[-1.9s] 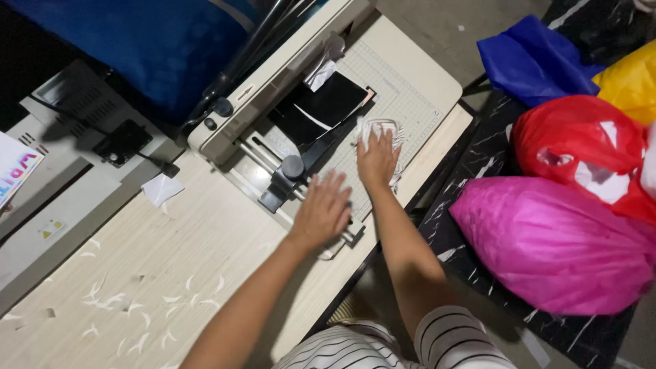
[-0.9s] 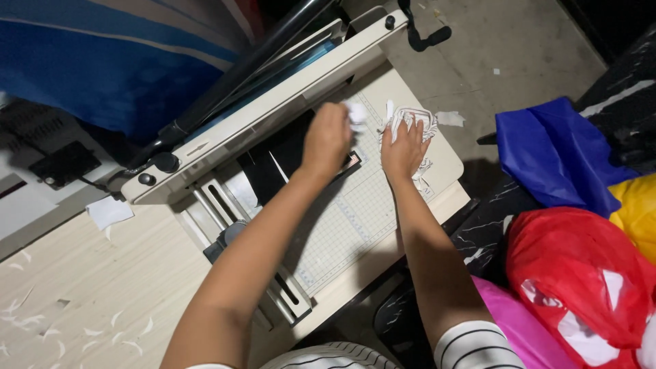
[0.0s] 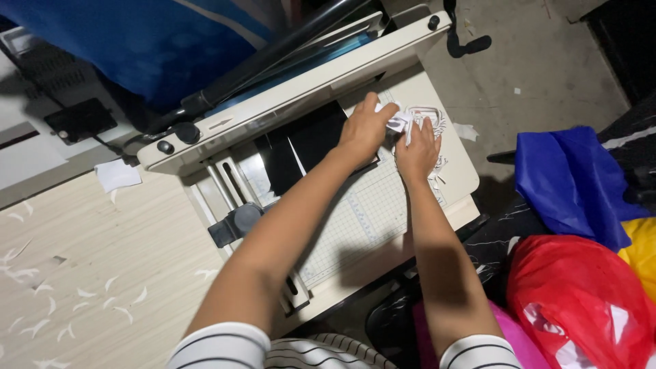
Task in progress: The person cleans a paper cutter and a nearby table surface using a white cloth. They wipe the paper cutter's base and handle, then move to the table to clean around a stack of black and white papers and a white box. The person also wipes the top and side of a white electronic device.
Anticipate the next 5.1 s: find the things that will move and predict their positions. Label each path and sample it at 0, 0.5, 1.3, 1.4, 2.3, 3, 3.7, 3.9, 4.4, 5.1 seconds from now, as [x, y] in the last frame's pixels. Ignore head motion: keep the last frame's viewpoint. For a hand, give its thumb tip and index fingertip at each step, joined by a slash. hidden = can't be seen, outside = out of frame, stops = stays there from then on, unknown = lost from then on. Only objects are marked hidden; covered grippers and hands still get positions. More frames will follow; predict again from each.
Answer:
white striped cloth: [423, 127] [422, 126] [405, 189] [397, 201] [420, 185] [424, 183] [417, 185] [395, 194] [397, 224] [397, 224]
crumpled white paper: [394, 118] [165, 216] [113, 260] stops
glossy black sheet: [305, 145] [305, 145] [323, 167] [326, 162] [339, 152] [347, 146] [292, 163] [295, 190] [299, 210] [270, 222]
black-and-white patterned sheet: hidden hidden hidden hidden [338, 177] [341, 173] [274, 203] [298, 207] [206, 227] [64, 239]
left hand: [384, 124]/[395, 112] [148, 195]/[148, 196] [295, 204]/[300, 195] [298, 195]/[301, 192] [316, 181]/[314, 177] [327, 183]/[320, 174] [252, 205]/[253, 207] [235, 222]/[239, 224] [164, 242]/[159, 249] [220, 264]/[217, 235]
right hand: [401, 134]/[411, 123] [401, 128]/[413, 123] [383, 187]/[398, 181] [376, 203]/[392, 196] [399, 189]/[412, 181] [401, 190]/[414, 183] [396, 188]/[411, 180] [379, 195]/[412, 176] [334, 225]/[334, 208] [312, 244]/[310, 229]

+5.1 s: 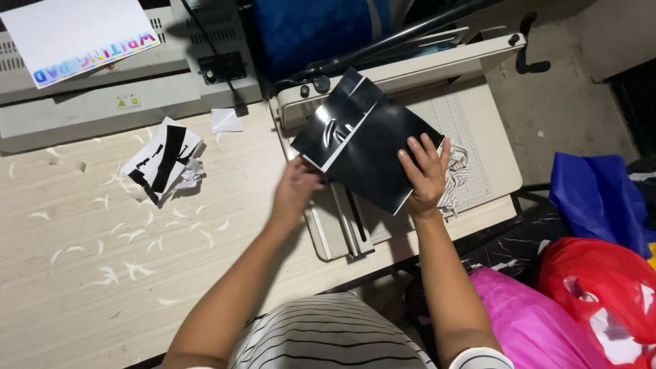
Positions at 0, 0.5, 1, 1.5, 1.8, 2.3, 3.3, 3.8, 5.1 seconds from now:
white striped cloth: [455, 170] [455, 170] [445, 159] [371, 151] [440, 103] [416, 113] [499, 136] [405, 189] [429, 140]
glossy black sheet: [367, 141] [290, 140] [163, 220] [174, 210] stops
left hand: [313, 177]/[309, 157] [252, 157]/[258, 166] [196, 192]/[148, 182] [359, 165]/[357, 147] [360, 163]/[359, 147] [364, 160]/[365, 147] [363, 160]/[364, 149] [361, 163]/[363, 151] [362, 166]/[365, 153]
right hand: [397, 165]/[400, 150] [412, 163]/[415, 152] [433, 168]/[441, 154] [365, 149]/[372, 144] [444, 99]/[449, 104] [415, 126]/[413, 107] [484, 156]/[498, 139] [384, 217]/[393, 202] [439, 141]/[444, 132]

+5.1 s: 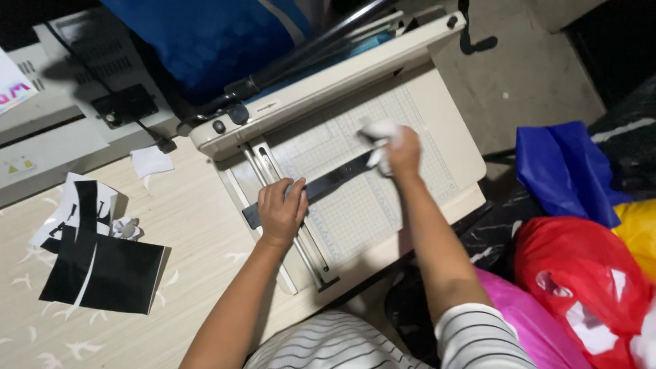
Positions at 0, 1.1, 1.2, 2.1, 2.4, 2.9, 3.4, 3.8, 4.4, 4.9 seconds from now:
white striped cloth: [381, 141] [431, 86] [371, 73] [444, 34] [468, 14] [449, 18] [452, 18] [409, 34] outside [341, 24]
right hand: [392, 141]/[396, 130] [447, 81]/[450, 93] [358, 94]/[357, 81] [450, 51]/[450, 38] [463, 23]/[478, 22] [442, 17]/[451, 9] [450, 18]/[456, 5] [388, 56]/[392, 41] [436, 0]/outside [343, 37]/[350, 26]

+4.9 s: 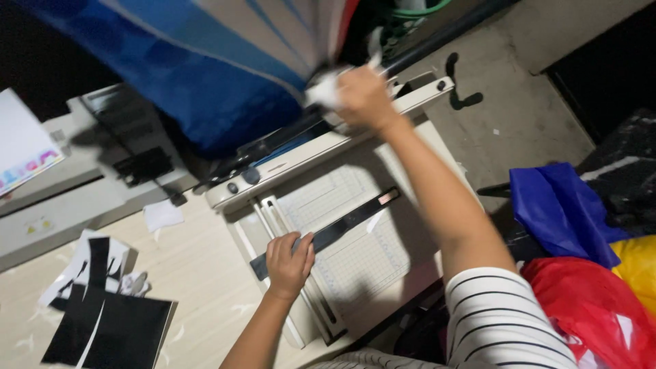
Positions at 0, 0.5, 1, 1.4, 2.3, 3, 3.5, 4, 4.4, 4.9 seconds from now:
white striped cloth: [333, 92] [309, 103] [285, 114] [234, 150] [277, 204] [238, 268] [278, 280] [348, 288] [385, 235] [396, 246]
left hand: [311, 244]/[310, 235] [309, 240]/[306, 230] [307, 236]/[305, 226] [302, 237]/[302, 234] [235, 273]/[214, 256] [217, 281]/[203, 263] [256, 280]/[248, 259] [306, 263]/[295, 242] [309, 248]/[303, 234] [308, 245]/[305, 232]

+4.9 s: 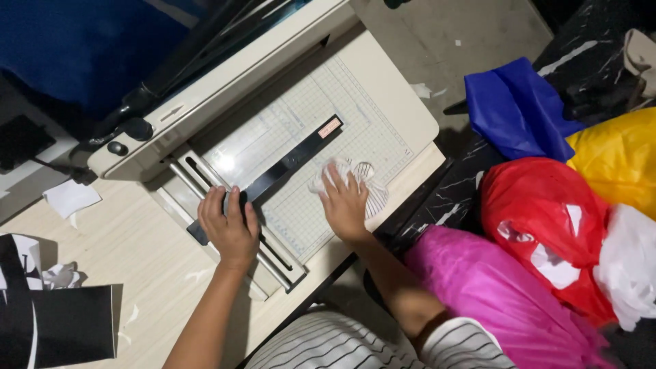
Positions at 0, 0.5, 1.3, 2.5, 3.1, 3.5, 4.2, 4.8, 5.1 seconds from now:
white striped cloth: [354, 187] [385, 164] [418, 150] [388, 57] [358, 67] [381, 70] [268, 133] [395, 88] [362, 157]
right hand: [329, 182]/[337, 156] [372, 155]/[381, 147] [402, 139]/[401, 137] [359, 53]/[363, 42] [340, 78]/[337, 62] [356, 80]/[355, 71] [272, 159]/[254, 159] [369, 95]/[373, 76] [330, 154]/[340, 136]

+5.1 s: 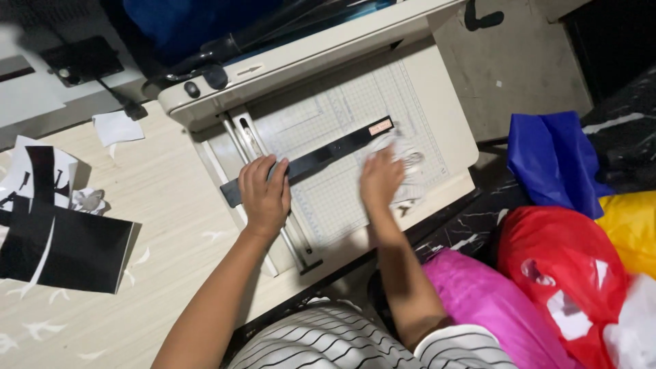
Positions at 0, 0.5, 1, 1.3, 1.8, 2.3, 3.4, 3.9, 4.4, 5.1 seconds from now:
white striped cloth: [398, 172] [413, 169] [398, 95] [405, 87] [398, 90] [398, 91] [394, 90] [396, 83] [420, 133] [343, 210]
left hand: [283, 176]/[286, 161] [283, 177]/[285, 162] [287, 180]/[291, 165] [287, 181]/[290, 165] [288, 180]/[290, 164] [288, 179]/[291, 164] [287, 179]/[290, 162] [286, 178]/[290, 163] [278, 174]/[280, 158] [158, 242]/[137, 222]
right hand: [368, 160]/[382, 145] [387, 164]/[392, 151] [372, 117]/[383, 96] [376, 114]/[386, 89] [371, 123]/[380, 92] [371, 121]/[381, 88] [371, 122]/[379, 87] [382, 110]/[388, 81] [399, 128]/[416, 112] [339, 215]/[339, 203]

